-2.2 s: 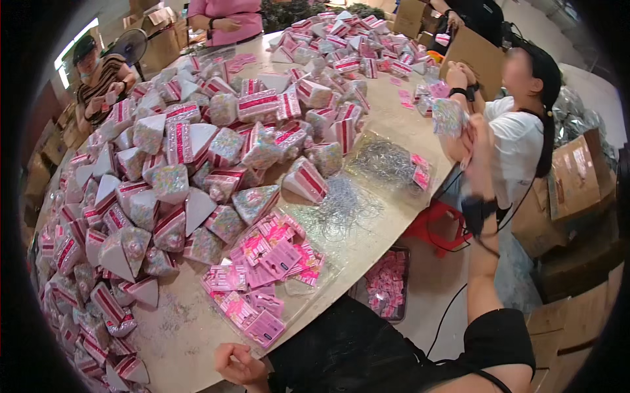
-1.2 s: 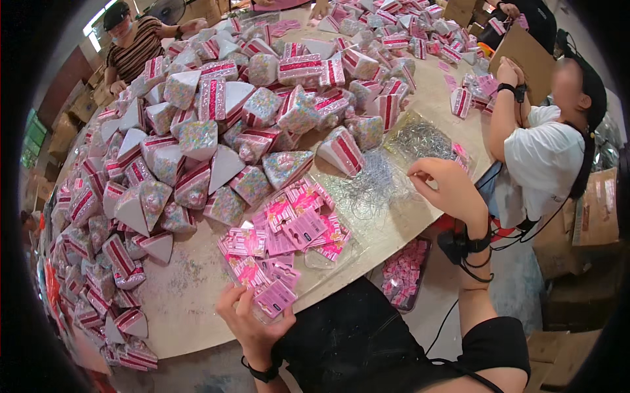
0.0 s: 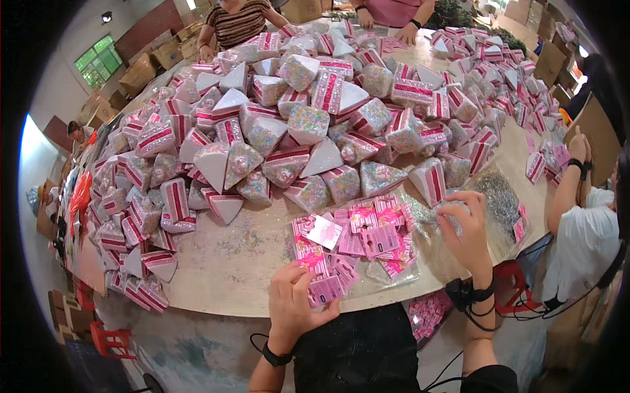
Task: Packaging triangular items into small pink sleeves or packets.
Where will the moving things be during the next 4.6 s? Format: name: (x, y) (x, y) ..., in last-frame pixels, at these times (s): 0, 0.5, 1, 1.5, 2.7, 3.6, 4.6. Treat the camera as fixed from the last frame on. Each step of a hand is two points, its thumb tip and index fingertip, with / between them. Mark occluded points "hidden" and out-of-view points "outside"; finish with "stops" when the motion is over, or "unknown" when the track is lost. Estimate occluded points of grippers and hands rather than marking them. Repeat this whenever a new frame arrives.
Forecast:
thin silver string loop: hidden hidden (469, 212) (449, 225) hidden hidden hidden
right hand: (444, 218)/(443, 213) (467, 211)/(466, 202) (466, 216)/(470, 213) (466, 221)/(466, 225) (451, 231)/(450, 218) (464, 220)/(459, 208) (466, 196)/(459, 186)

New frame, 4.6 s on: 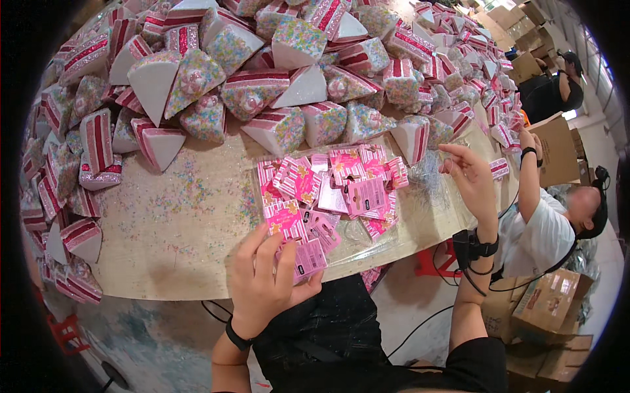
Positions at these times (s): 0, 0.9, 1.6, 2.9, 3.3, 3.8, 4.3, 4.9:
thin silver string loop: hidden hidden (463, 173) hidden hidden (362, 314) (343, 315) (442, 288)
left hand: (310, 267)/(290, 244) (301, 266)/(286, 243) (299, 264)/(283, 240) (282, 257)/(271, 237) (287, 267)/(271, 242) (368, 327)/(367, 311) (335, 309)/(336, 307) (324, 296)/(323, 295)
right hand: (448, 163)/(442, 151) (459, 162)/(456, 143) (472, 166)/(470, 160) (523, 181)/(516, 176) (557, 228)/(559, 211) (357, 319)/(359, 313) (355, 315)/(360, 309) (435, 256)/(450, 251)

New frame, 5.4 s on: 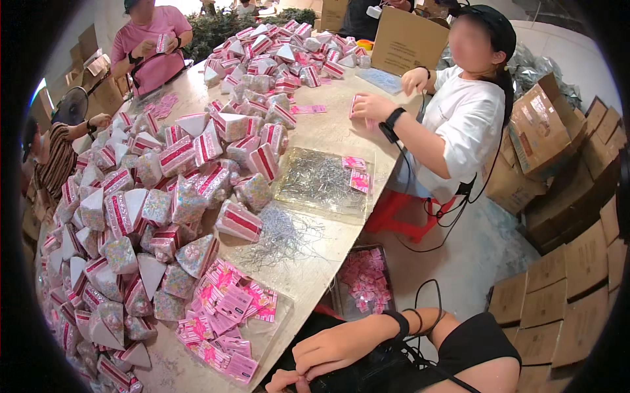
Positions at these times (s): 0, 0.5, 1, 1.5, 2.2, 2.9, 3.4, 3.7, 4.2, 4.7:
pink card tag: hidden hidden hidden (258, 247) (255, 224) hidden hidden hidden hidden hidden
thin silver string loop: hidden hidden hidden hidden hidden (339, 360) (334, 371) (315, 369) (322, 379) (306, 380)
left hand: (299, 379)/(292, 375) (291, 375)/(286, 378) (259, 379)/(228, 384) (267, 369)/(234, 372) (264, 366)/(238, 369) (330, 373)/(321, 359) (323, 379)/(322, 372) (319, 373)/(311, 374) (315, 382)/(322, 383) (143, 355)/(124, 353)
right hand: (318, 380)/(305, 377) (307, 346)/(299, 342) (274, 278)/(270, 273) (221, 279)/(220, 274) (220, 262)/(225, 253) (331, 360)/(317, 361) (341, 366)/(328, 371) (321, 368)/(311, 365) (327, 376)/(323, 374) (326, 366)/(325, 366)

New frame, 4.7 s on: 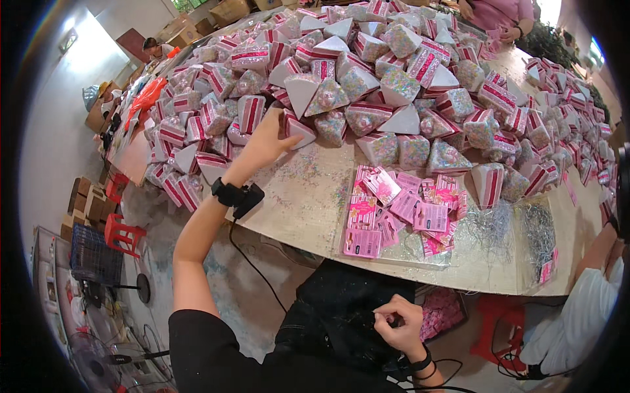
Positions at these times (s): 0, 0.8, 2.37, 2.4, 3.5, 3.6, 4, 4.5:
glittery cake-slice ornament: (298, 133) (370, 242) (358, 278) (361, 279) (594, 230) (594, 230) hidden hidden
pink card tag: hidden (414, 262) (529, 218) stops
thin silver string loop: (371, 304) (388, 275) (386, 307) (388, 310) hidden hidden hidden hidden
left hand: (299, 136)/(285, 117) (351, 271)/(369, 273) (352, 305)/(359, 309) (352, 307)/(359, 311) (354, 258)/(360, 233) (355, 256)/(361, 232) (353, 258)/(364, 239) (352, 258)/(363, 244)
right hand: (377, 315)/(378, 313) (394, 282)/(396, 278) (387, 323)/(394, 302) (388, 324)/(395, 302) (572, 257)/(580, 254) (538, 262)/(542, 257) (406, 258)/(419, 236) (457, 248)/(462, 230)

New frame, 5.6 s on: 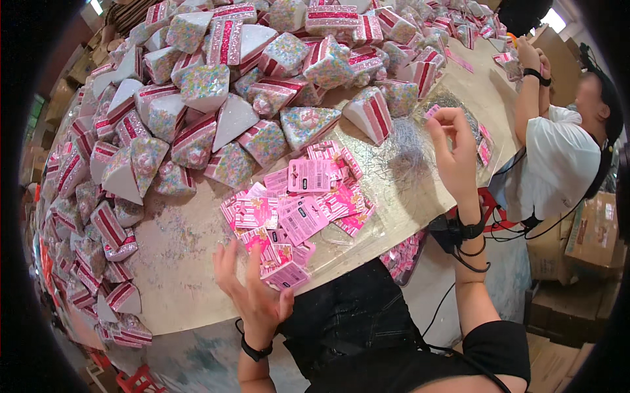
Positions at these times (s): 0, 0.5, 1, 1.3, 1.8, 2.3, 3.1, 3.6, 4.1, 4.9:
left hand: (291, 285)/(253, 247) (291, 278)/(256, 248) (285, 275)/(255, 248) (286, 274)/(259, 250) (284, 275)/(258, 251) (276, 276)/(254, 253) stops
right hand: (430, 121)/(433, 119) (452, 104)/(446, 93) (444, 105)/(437, 98) (448, 107)/(440, 99) (461, 152)/(459, 145) (467, 181)/(466, 162) (461, 181)/(461, 177) (461, 193)/(463, 187) (466, 211)/(465, 202) (460, 126)/(454, 129)

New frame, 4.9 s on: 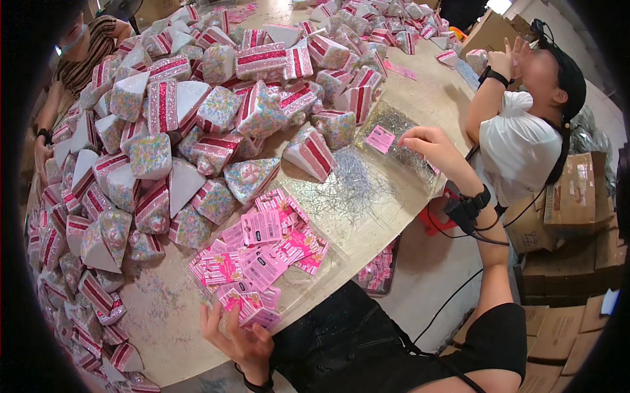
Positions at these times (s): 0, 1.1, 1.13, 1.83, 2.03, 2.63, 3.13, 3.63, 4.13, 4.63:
pink card tag: (380, 139) (380, 139) (380, 139) (380, 139) (380, 139) (380, 139) (380, 139) (375, 111) (396, 235) (349, 310)
left hand: (251, 322)/(231, 306) (254, 320)/(234, 305) (254, 319)/(235, 304) (256, 311)/(238, 302) (260, 308)/(242, 299) (249, 318)/(234, 306) (252, 316)/(237, 303) (248, 319)/(232, 308) (283, 351)/(261, 349) (355, 347)/(355, 342)
right hand: (406, 141)/(400, 144) (396, 146)/(391, 146) (397, 145)/(390, 146) (408, 121)/(402, 118) (407, 131)/(405, 132) (374, 124)/(371, 120) (398, 116)/(397, 117) (374, 103)/(373, 98) (410, 221)/(401, 212) (363, 333)/(355, 330)

